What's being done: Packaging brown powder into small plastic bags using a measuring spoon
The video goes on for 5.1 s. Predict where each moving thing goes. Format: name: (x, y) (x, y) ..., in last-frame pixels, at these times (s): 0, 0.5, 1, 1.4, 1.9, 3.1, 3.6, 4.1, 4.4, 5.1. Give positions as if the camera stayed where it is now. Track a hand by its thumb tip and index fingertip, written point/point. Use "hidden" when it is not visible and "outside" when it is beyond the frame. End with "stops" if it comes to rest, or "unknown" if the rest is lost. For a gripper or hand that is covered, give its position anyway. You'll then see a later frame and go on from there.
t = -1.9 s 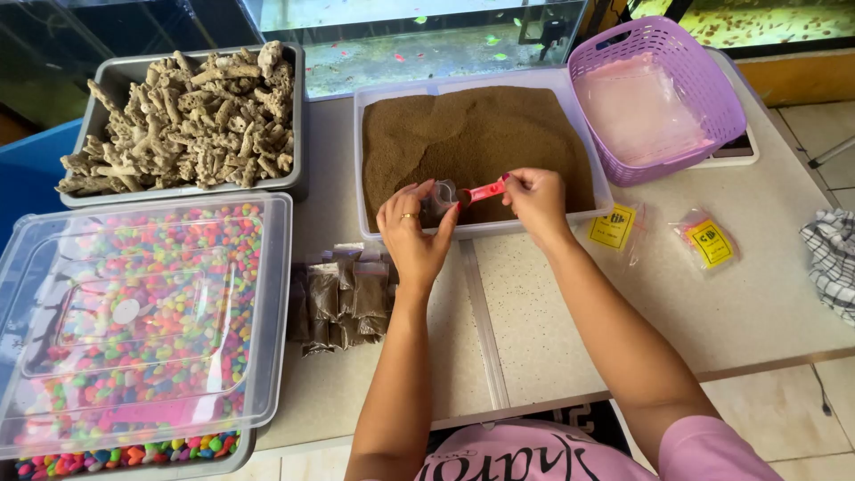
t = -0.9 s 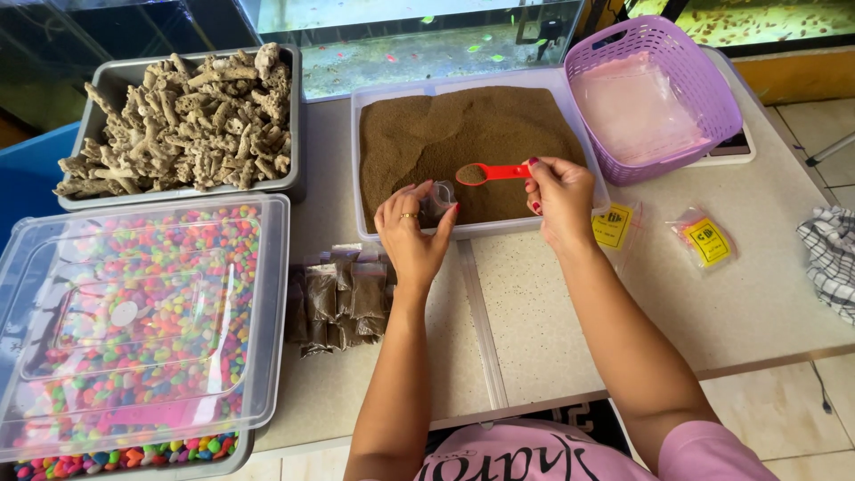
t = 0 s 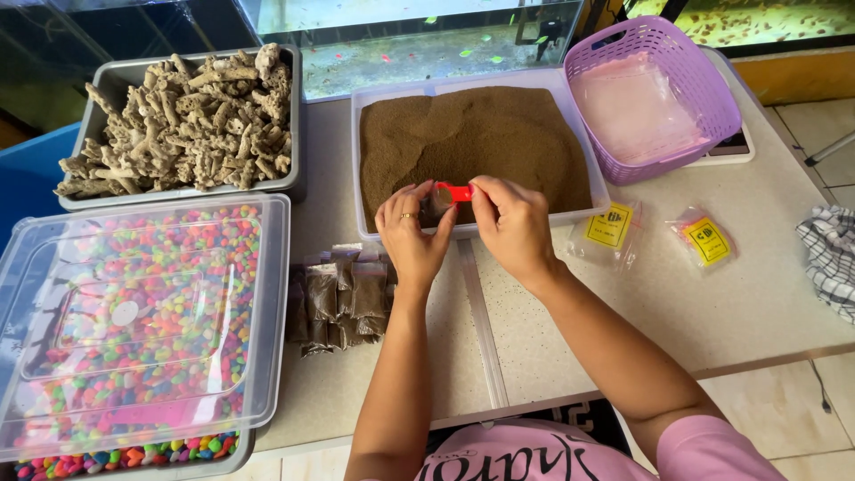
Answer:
red measuring spoon: (457, 194) (485, 172) (484, 208) stops
small clear plastic bag: (436, 203) (435, 201) (443, 206) (470, 219) (474, 238) stops
left hand: (456, 209)/(431, 187) (453, 207)/(428, 188) (461, 211)/(436, 195) (489, 220)/(468, 205) (473, 244)/(465, 229) (459, 234)/(467, 241) (472, 238)/(474, 234) (475, 237)/(475, 246) (479, 238)/(477, 246) (469, 234)/(471, 241)
right hand: (476, 185)/(468, 184) (516, 184)/(510, 175) (498, 199)/(498, 197) (487, 238)/(486, 207) (478, 252)/(476, 220) (489, 238)/(489, 238) (494, 236)/(493, 240) (484, 240)/(484, 244) (485, 239)/(485, 242) (489, 237)/(490, 237)

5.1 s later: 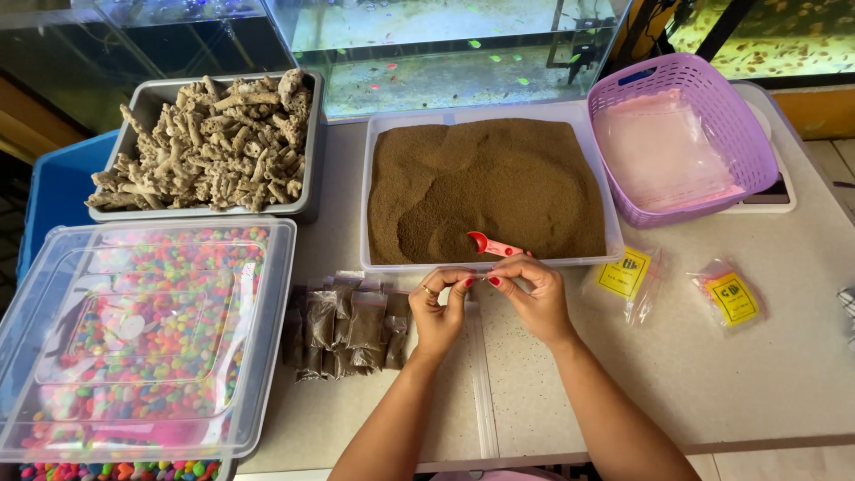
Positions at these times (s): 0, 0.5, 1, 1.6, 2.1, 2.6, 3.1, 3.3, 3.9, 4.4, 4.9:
small clear plastic bag: (480, 281) (479, 283) (479, 283) (435, 298) (333, 315) (329, 314) (330, 312) (326, 307) stops
small clear plastic bag: hidden hidden hidden hidden hidden hidden hidden hidden (630, 276) (636, 277) (649, 274)
left hand: (469, 274)/(470, 281) (489, 293)/(474, 264) (491, 291)/(481, 274) (441, 296)/(431, 293) (355, 314)/(322, 306) (382, 315)/(337, 292) (371, 318)/(343, 297) (359, 319)/(353, 308) (361, 319)/(362, 311) (356, 321)/(365, 312) (356, 325)/(359, 316)
right hand: (491, 277)/(492, 278) (492, 278)/(501, 285) (496, 271)/(499, 274) (508, 260)/(504, 261) (509, 262)/(507, 259) (505, 263)/(503, 261) (634, 252)/(631, 236) (675, 290)/(667, 268) (639, 272)/(634, 257) (652, 282)/(639, 260) (670, 281)/(662, 265)

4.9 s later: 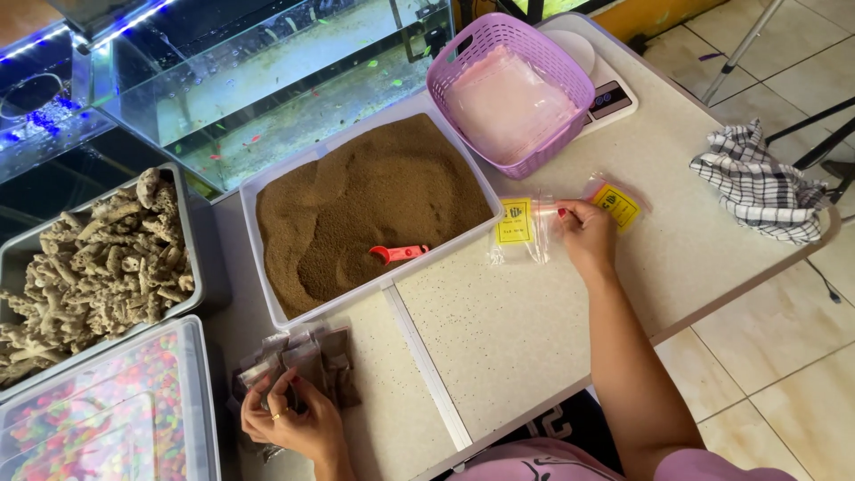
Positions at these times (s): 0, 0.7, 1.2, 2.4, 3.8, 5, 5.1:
small clear plastic bag: (263, 373) (263, 372) (261, 391) stops
small clear plastic bag: (546, 216) (573, 204) (512, 194) (357, 226) (356, 235) (359, 238) (361, 241)
left hand: (295, 385)/(292, 375) (290, 384)/(285, 374) (325, 305)/(321, 298) (349, 225)/(352, 230) (359, 231)/(356, 240) (366, 235)/(363, 238) (360, 232)/(362, 236)
right hand: (566, 215)/(553, 204) (596, 204)/(587, 184) (532, 192)/(524, 193) (359, 235)/(364, 233) (353, 245)/(357, 241) (368, 227)/(375, 230) (364, 225)/(368, 230)

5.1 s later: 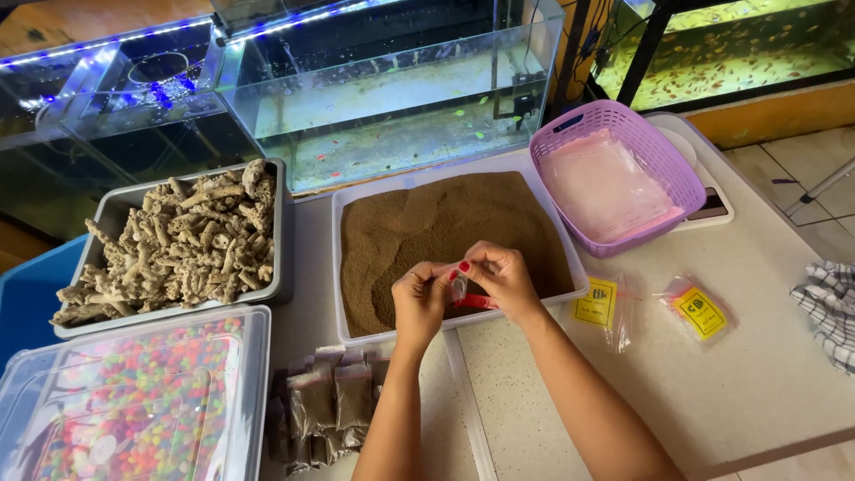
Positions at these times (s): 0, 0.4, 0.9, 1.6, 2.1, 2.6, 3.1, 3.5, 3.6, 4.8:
small clear plastic bag: (453, 279) (454, 275) (449, 275) (457, 270) (453, 258) (444, 259) (448, 255) (454, 264) stops
left hand: (456, 270)/(458, 275) (452, 267)/(455, 271) (457, 272)/(446, 281) (478, 289)/(450, 280) (449, 270)/(445, 264) (444, 269)/(445, 265) (434, 266)/(441, 263) stops
right hand: (457, 264)/(460, 270) (457, 268)/(464, 270) (451, 270)/(447, 261) (458, 269)/(459, 268) (457, 271)/(462, 265) (459, 270)/(458, 265) (458, 263)/(457, 226) (458, 264)/(460, 239) (461, 258)/(463, 236) (473, 249)/(472, 252)

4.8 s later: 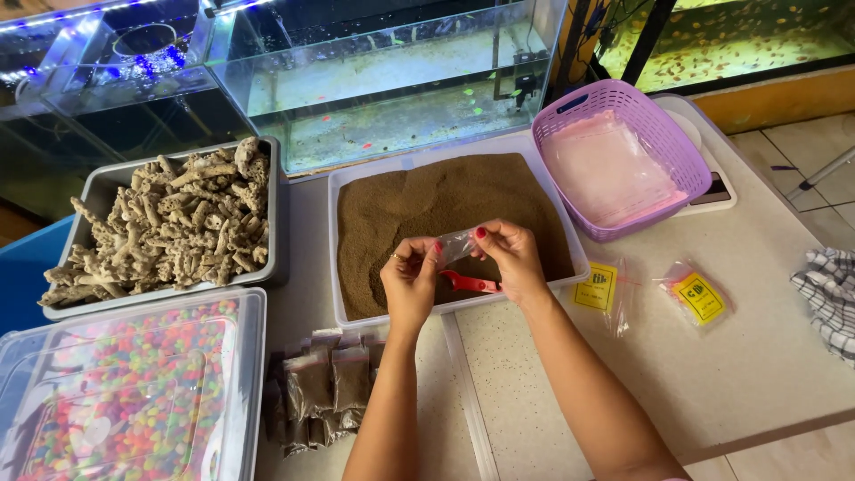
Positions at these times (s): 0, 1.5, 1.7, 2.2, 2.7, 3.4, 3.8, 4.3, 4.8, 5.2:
left hand: (438, 245)/(439, 248) (449, 247)/(442, 251) (445, 247)/(441, 252) (455, 250)/(442, 258) (452, 251)/(454, 244) (461, 259)/(456, 253) (441, 248)/(439, 242) (432, 243)/(432, 243) (478, 275)/(461, 229) (480, 279)/(465, 239)
right hand: (474, 231)/(473, 235) (475, 225)/(470, 225) (481, 224)/(475, 223) (464, 234)/(479, 227) (444, 263)/(454, 244) (470, 238)/(463, 231) (470, 236)/(465, 237) (466, 240)/(467, 234) (467, 249)/(475, 245) (462, 254)/(472, 252)

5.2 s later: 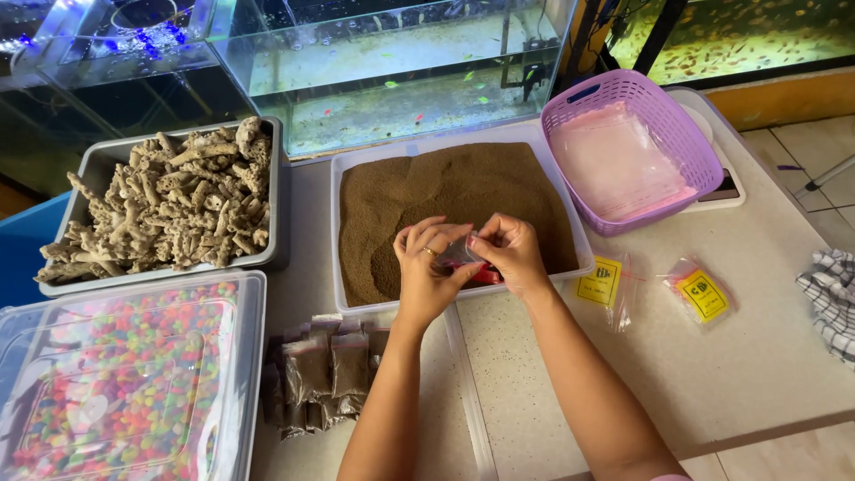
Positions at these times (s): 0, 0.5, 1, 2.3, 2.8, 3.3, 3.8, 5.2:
red measuring spoon: (484, 275) (484, 275) (464, 273) (416, 251) (475, 229) (457, 237) (457, 248) (480, 225)
small clear plastic bag: (458, 251) (398, 231) (388, 231) (388, 231) (395, 230) (410, 234) (412, 233) (437, 244)
left hand: (485, 270)/(471, 229) (422, 230)/(390, 211) (412, 228)/(379, 213) (414, 229)/(380, 213) (421, 228)/(384, 209) (437, 236)/(406, 212) (437, 234)/(410, 213) (458, 253)/(441, 224)
right hand: (467, 244)/(477, 242) (472, 249)/(476, 239) (487, 275)/(488, 266) (437, 243)/(427, 252) (502, 219)/(492, 217) (484, 219)/(479, 219) (481, 231)/(471, 234) (523, 208)/(512, 205)

